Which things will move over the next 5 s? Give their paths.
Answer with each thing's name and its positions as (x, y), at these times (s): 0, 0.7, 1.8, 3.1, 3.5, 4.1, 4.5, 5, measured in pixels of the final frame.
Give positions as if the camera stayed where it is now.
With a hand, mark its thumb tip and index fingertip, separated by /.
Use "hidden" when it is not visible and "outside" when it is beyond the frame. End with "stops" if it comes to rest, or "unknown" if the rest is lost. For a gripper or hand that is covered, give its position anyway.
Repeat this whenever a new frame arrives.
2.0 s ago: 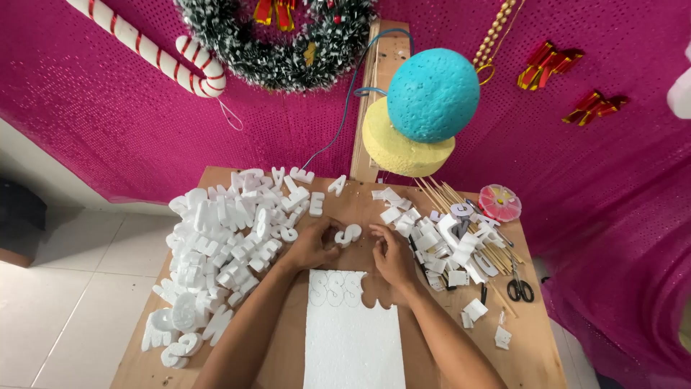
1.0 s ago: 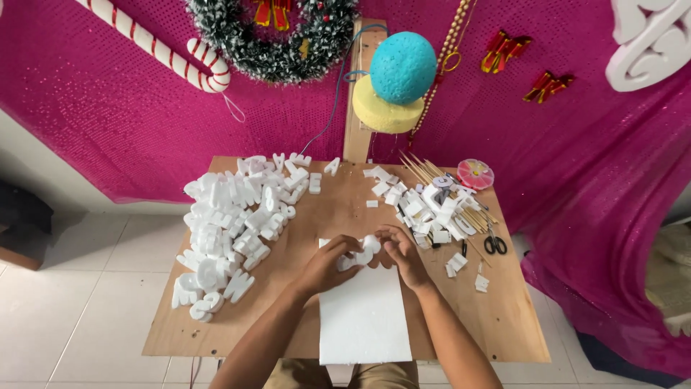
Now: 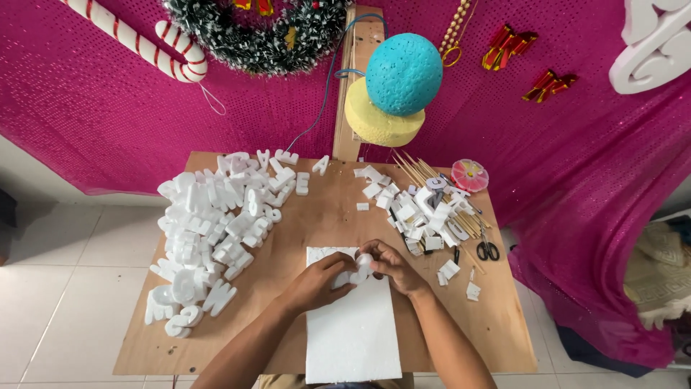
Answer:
white foam letter S: (358, 269) (346, 258) (327, 239) (332, 212) (341, 201) stops
small white foam offcut: hidden hidden (369, 253) hidden (397, 266) stops
left hand: (352, 285)/(355, 270) (347, 272)/(347, 250) (331, 250)/(329, 229) (324, 218)/(330, 206) (338, 207)/(339, 194) stops
right hand: (370, 263)/(361, 251) (369, 254)/(373, 245) (372, 254)/(374, 254) (371, 240)/(371, 233) (370, 215)/(364, 208) (355, 200)/(352, 189) stops

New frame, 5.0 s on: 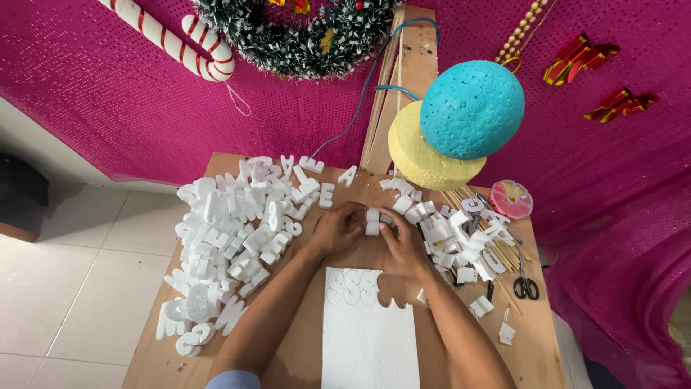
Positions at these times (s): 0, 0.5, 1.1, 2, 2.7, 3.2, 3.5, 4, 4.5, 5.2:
white foam letter S: (373, 221) (372, 223) (372, 223) (373, 225) (373, 228) (373, 229) (373, 230) (373, 233) stops
right hand: (382, 222)/(378, 206) (380, 224)/(378, 209) (380, 225)/(378, 210) (380, 227)/(378, 212) (383, 223)/(378, 213) (384, 223)/(378, 216) (386, 222)/(379, 217) (387, 223)/(379, 220) stops

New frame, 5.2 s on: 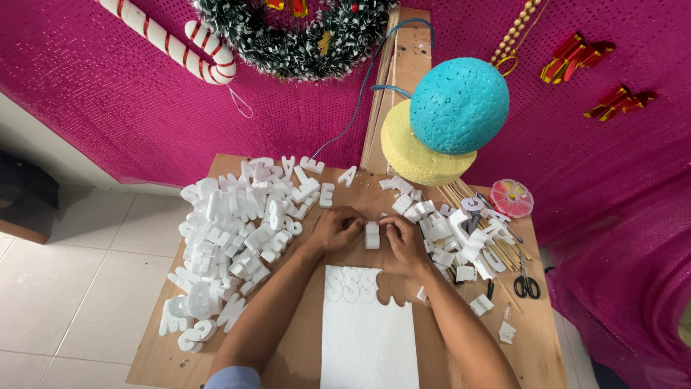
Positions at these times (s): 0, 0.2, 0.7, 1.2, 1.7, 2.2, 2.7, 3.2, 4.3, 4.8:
white foam letter S: (373, 236) (372, 237) (373, 238) (372, 240) (372, 241) (372, 243) (373, 245) stops
left hand: (362, 220)/(365, 221) (362, 220)/(365, 222) (362, 220)/(365, 222) (362, 220)/(363, 225) (363, 221)/(364, 227) (362, 221)/(360, 230) stops

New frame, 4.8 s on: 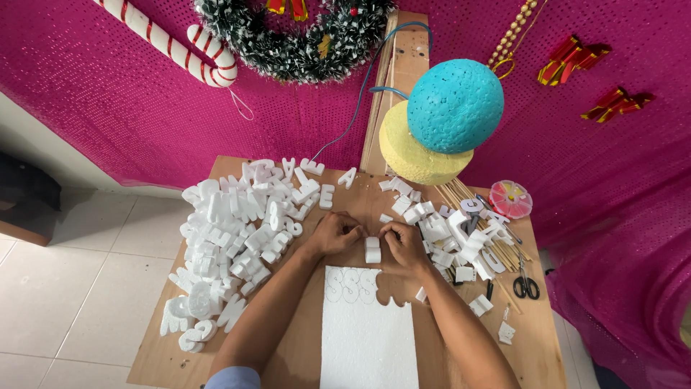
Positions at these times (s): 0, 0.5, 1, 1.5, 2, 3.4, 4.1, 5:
white foam letter S: (373, 251) (373, 251) (371, 256) (377, 260) (402, 267) (359, 278) (260, 231) hidden
left hand: (363, 228)/(360, 236) (364, 230)/(363, 236) (364, 232)/(358, 240) (340, 243)/(347, 251) (327, 260)/(334, 263) (351, 292)/(355, 267) (260, 231)/(252, 213) (348, 310)/(352, 265)
right hand: (388, 232)/(379, 236) (387, 231)/(379, 236) (386, 232)/(379, 238) (384, 244)/(397, 234) (389, 287)/(405, 260) (366, 284)/(360, 272) (374, 301)/(380, 283) (374, 321)/(387, 267)

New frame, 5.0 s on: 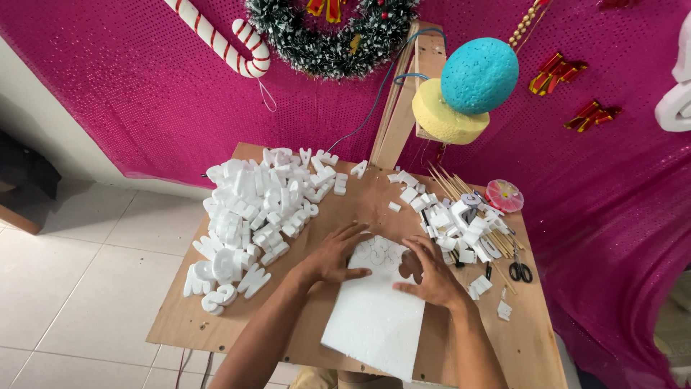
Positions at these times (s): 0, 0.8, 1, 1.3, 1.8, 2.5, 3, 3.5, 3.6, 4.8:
white foam sheet with traced letters: (379, 307) (384, 289) (384, 286) (385, 284) (385, 281) stops
left hand: (371, 274)/(372, 237) (364, 262)/(362, 230) (363, 258)/(360, 227) (365, 261)/(364, 230) stops
right hand: (391, 289)/(403, 242) (390, 274)/(392, 252) (390, 272)/(391, 251) (390, 269)/(390, 249) (410, 261)/(408, 247) (410, 273)/(413, 258) stops

